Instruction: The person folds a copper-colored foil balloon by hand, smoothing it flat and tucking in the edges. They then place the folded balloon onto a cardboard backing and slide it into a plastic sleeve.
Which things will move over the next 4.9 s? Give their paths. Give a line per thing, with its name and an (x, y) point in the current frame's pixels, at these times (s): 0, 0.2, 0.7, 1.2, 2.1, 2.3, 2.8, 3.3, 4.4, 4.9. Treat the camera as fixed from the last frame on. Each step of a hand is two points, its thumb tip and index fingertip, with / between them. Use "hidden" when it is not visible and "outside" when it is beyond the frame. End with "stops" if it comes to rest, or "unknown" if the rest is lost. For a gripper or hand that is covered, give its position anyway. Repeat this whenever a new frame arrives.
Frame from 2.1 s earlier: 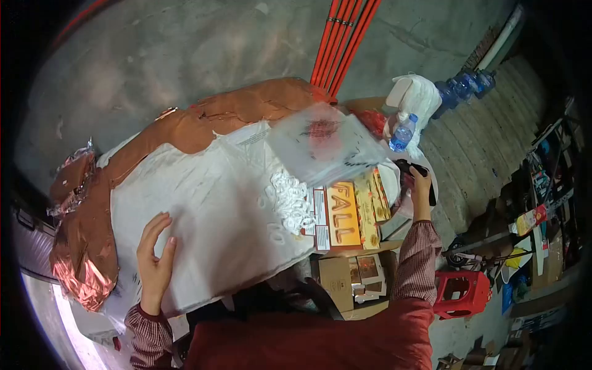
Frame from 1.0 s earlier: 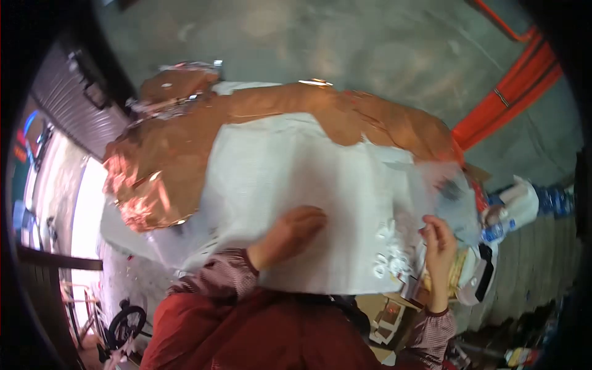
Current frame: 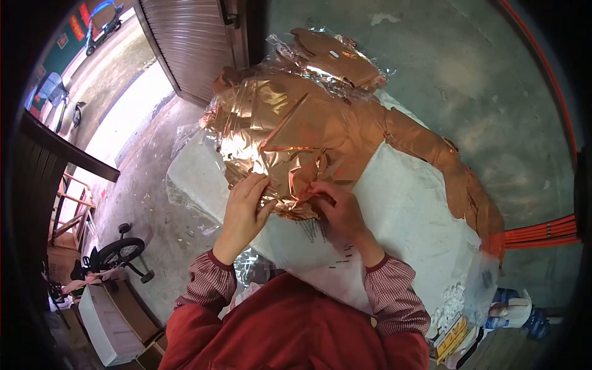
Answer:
copper foil letter A balloon: (282, 157) (287, 159) (293, 173) (307, 177) (313, 180) (287, 158) (287, 165) (322, 189) (382, 276) (393, 272)
left hand: (271, 204)/(267, 181) (273, 203)/(268, 184) (289, 199)/(290, 213) (297, 207)/(295, 223) (313, 168)/(310, 145) (303, 151)/(295, 143) (287, 179)/(281, 169) (258, 120)/(256, 105) (364, 246)/(378, 219) (390, 237)/(397, 207)
right hand: (314, 201)/(315, 189) (318, 188)/(314, 186) (323, 220)/(322, 205) (329, 218)/(329, 208) (355, 208)/(355, 203) (392, 233)/(392, 229) (335, 185)/(334, 167) (392, 244)/(395, 233) (398, 314)/(407, 302) (423, 298)/(432, 288)

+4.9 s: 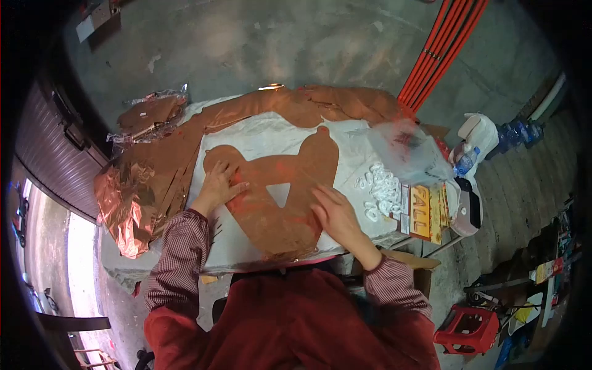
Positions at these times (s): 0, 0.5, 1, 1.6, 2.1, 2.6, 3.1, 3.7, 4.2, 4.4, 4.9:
copper foil letter A balloon: (280, 211) (282, 209) (261, 206) stops
copper foil letter L balloon: (268, 105) (268, 105) (268, 105) (254, 105) (256, 105) (248, 107) (249, 105) (245, 106) (246, 103) stops
right hand: (317, 206)/(317, 191) (303, 177)/(307, 165) (239, 122)/(236, 115) (239, 117)/(240, 119) (232, 110)/(237, 110) (220, 112)/(224, 114) (222, 104)/(226, 106) (216, 106)/(214, 104) (221, 121)/(221, 118) (219, 117)/(219, 115) (219, 112)/(225, 112)

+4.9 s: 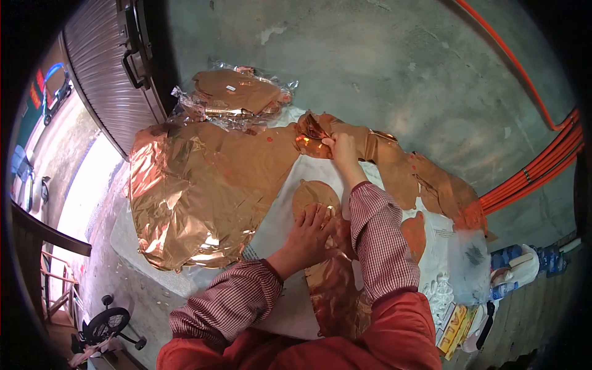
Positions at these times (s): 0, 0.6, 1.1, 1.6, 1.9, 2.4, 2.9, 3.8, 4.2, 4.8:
copper foil letter L balloon: (347, 135) (342, 135) (340, 129) (344, 127) (338, 132) (342, 124) (416, 116) (481, 180) (389, 315) (362, 322)
left hand: (336, 253)/(334, 220) (336, 253)/(335, 217) (335, 252)/(334, 219) (336, 251)/(334, 218) (336, 252)/(334, 217) (334, 137)/(331, 129) (362, 168)/(359, 151) (392, 180)/(399, 190) (340, 174)/(344, 182) (372, 248)/(356, 245)
right hand: (325, 138)/(332, 142) (330, 133)/(334, 143) (346, 126)/(349, 129) (339, 128)/(345, 119) (332, 127)/(335, 129) (337, 122)/(340, 119) (445, 93)/(444, 91) (516, 191)/(518, 176) (394, 348)/(392, 351) (377, 367)/(374, 368)

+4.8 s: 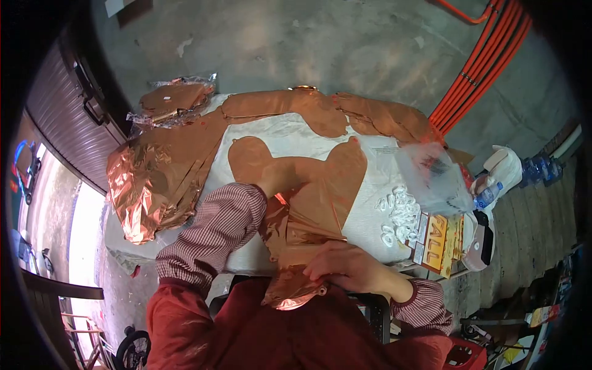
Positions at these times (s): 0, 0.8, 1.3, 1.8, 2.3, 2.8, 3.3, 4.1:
copper foil letter L balloon: (303, 239) (317, 242) (323, 255) (325, 251) (305, 198) (293, 204) stops
left hand: (305, 177)/(291, 180) (310, 170)/(298, 178) (345, 207)/(337, 197) (342, 201)/(340, 194) (285, 132)/(285, 131) (260, 184)/(253, 158) (263, 182)/(259, 155) (253, 193)/(253, 171)
right hand: (326, 278)/(316, 276) (348, 280)/(338, 274) (344, 311)/(335, 305) (339, 308)/(333, 303) (338, 267)/(331, 260) (322, 260)/(317, 252) (323, 251)/(320, 243) (316, 262)/(303, 245)

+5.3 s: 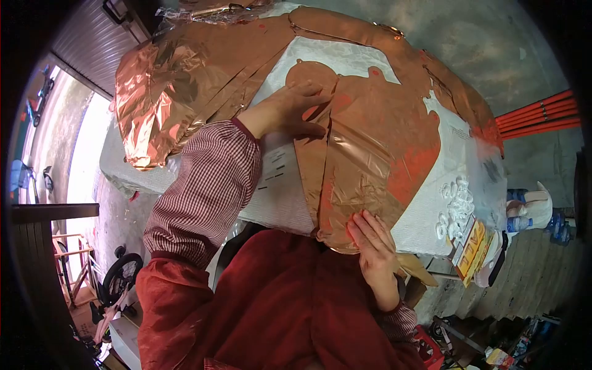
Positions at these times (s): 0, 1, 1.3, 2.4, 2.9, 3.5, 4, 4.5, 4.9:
left hand: (317, 135)/(328, 95) (321, 130)/(327, 105) (332, 139)/(332, 119) (327, 142)/(340, 115) (330, 138)/(344, 122) (333, 139)/(342, 122) (331, 139)/(343, 114) (329, 139)/(338, 113) (341, 153)/(350, 119)
right hand: (357, 235)/(353, 222) (358, 238)/(353, 223) (357, 240)/(352, 224) (357, 239)/(354, 226) (353, 242)/(350, 227) (379, 222)/(391, 189) (368, 189)/(379, 160) stops

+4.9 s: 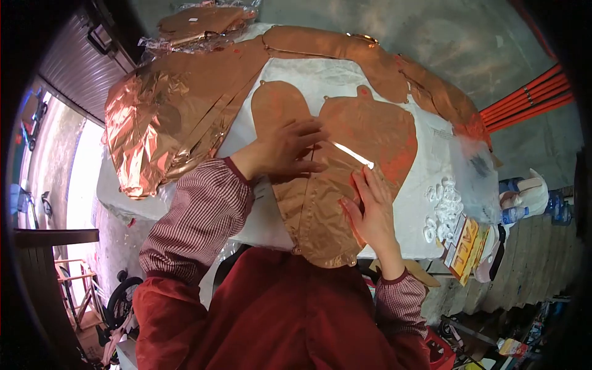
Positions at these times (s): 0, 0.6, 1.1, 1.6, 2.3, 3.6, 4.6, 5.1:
small copper foil balloon: (441, 95) (441, 95) (441, 95) (441, 95) (448, 96) (502, 48) (358, 128) (348, 123)
right hand: (347, 201)/(358, 173) (344, 201)/(357, 174) (350, 211)/(365, 184) (354, 209)/(369, 180) (437, 107)/(437, 109) (523, 75)/(521, 72) (425, 135)/(421, 125) (385, 168)/(396, 141)

